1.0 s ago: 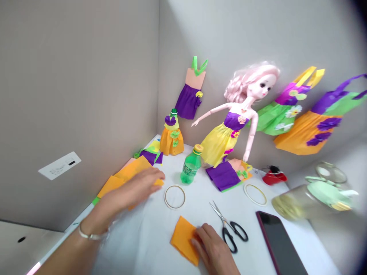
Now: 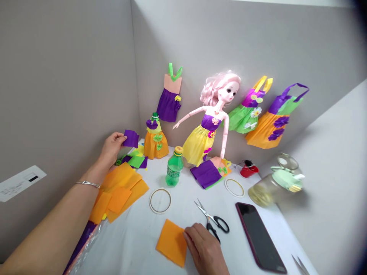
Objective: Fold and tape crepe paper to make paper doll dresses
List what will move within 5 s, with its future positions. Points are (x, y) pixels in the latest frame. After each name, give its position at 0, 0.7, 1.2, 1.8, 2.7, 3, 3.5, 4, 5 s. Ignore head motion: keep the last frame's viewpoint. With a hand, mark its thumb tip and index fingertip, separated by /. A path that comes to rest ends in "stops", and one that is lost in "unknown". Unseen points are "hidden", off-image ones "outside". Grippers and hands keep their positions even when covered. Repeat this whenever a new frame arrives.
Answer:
purple crepe paper strip: (146, 181) (187, 233) (187, 223) (183, 237) (180, 272) (179, 274) (177, 244) (145, 183) (148, 181)
right hand: (188, 233)/(184, 239) (200, 248)/(189, 212) (195, 227)/(192, 230) (202, 235)/(202, 246) outside/(207, 268) outside/(202, 271) (211, 240)/(204, 238) (210, 234)/(204, 233) (206, 234)/(199, 235)

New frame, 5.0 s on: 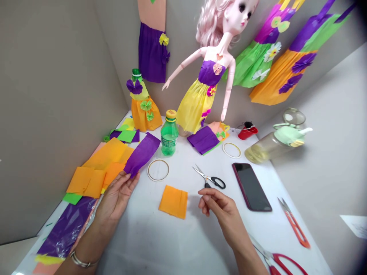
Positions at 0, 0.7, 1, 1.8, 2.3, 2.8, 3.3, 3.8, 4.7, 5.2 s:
orange crepe paper sleeve: (174, 202) (173, 202) (173, 202) (174, 198) (172, 205) (171, 203) (167, 214) (171, 216) (170, 207) (170, 208)
left hand: (129, 176)/(123, 171) (136, 178)/(139, 174) (162, 199)/(160, 189) (161, 199)/(162, 188) (164, 196)/(161, 189) (162, 195)/(161, 188) (165, 208)/(172, 207) (161, 202)/(167, 207) (163, 204)/(173, 203) (167, 206)/(174, 209)
right hand: (205, 194)/(198, 195) (189, 200)/(187, 194) (190, 199)/(186, 199) (184, 200)/(183, 192) (182, 200)/(181, 201) (180, 202)/(179, 207) (179, 211)/(174, 214) (182, 210)/(175, 205) (185, 207)/(176, 203) (185, 208)/(176, 203)

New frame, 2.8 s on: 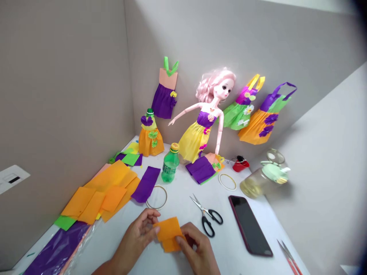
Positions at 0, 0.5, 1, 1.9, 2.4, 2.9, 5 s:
orange crepe paper sleeve: (170, 233) (166, 244) (169, 245) (169, 237) (168, 237) (163, 265) (176, 141)
left hand: (159, 226)/(158, 218) (161, 241)/(169, 240) (158, 233)/(163, 240) (159, 236)/(170, 236) (164, 238)/(171, 243) (171, 263)/(166, 259) (174, 144)/(172, 145)
right hand: (177, 236)/(174, 242) (175, 247)/(169, 250) (178, 245)/(172, 238) (182, 241)/(172, 236) (181, 243)/(173, 236) (174, 265)/(170, 260) (184, 136)/(184, 138)

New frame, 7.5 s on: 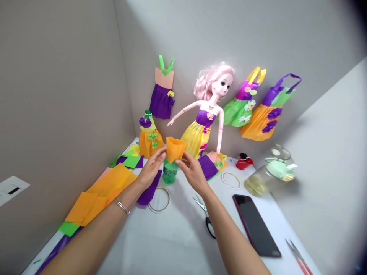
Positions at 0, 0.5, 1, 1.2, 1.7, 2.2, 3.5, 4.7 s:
orange crepe paper sleeve: (175, 150) (172, 149) (174, 146) (174, 148) (174, 149) (173, 146) (173, 153) (172, 157)
right hand: (176, 160)/(175, 153) (178, 161)/(179, 157) (180, 159)/(179, 158) (181, 160)/(179, 160) (179, 163)/(178, 158) (180, 158)/(177, 156) (181, 165)/(180, 157) (176, 164)/(176, 151)

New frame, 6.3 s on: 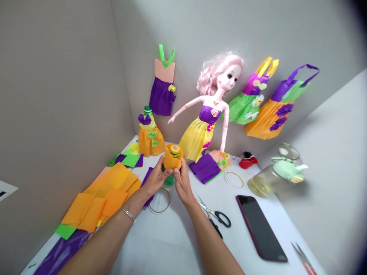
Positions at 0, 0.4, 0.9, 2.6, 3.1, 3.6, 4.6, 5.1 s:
orange crepe paper sleeve: (173, 160) (172, 160) (172, 161) (173, 162) (175, 162) (178, 161) (190, 185) (190, 186)
green bottle with yellow cap: (170, 172) (170, 171) (170, 170) (171, 169) (173, 169) (175, 170) (187, 190) (187, 191)
stack of orange crepe paper sheets: (102, 196) (102, 196) (102, 196) (102, 196) (102, 196) (102, 196) (108, 195) (112, 175)
right hand: (176, 168)/(177, 153) (175, 168)/(177, 153) (175, 168)/(177, 153) (186, 159)/(173, 154) (189, 159)/(174, 155) (168, 182)/(173, 165) (177, 204)/(186, 180) (191, 224)/(198, 201)

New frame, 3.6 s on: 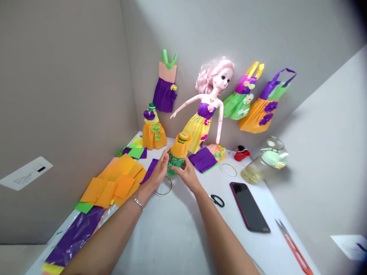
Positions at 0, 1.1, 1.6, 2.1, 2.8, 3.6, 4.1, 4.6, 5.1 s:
orange crepe paper sleeve: (180, 148) (190, 167) stops
green bottle with yellow cap: (177, 157) (187, 173) stops
stack of orange crepe paper sheets: (115, 180) (119, 180) (122, 163) (119, 164) (115, 166) (118, 191) (112, 187) (120, 195) (127, 205)
yellow crepe paper strip: hidden hidden hidden hidden hidden (120, 184) (116, 167) (114, 175) (119, 191)
left hand: (166, 153)/(173, 147) (106, 204)/(105, 190) (105, 169)/(106, 167) unknown
right hand: (171, 167)/(174, 154) (179, 185)/(186, 167) (191, 201)/(196, 185) (190, 203)/(191, 193) (189, 205)/(187, 199) (188, 207)/(185, 200) stops

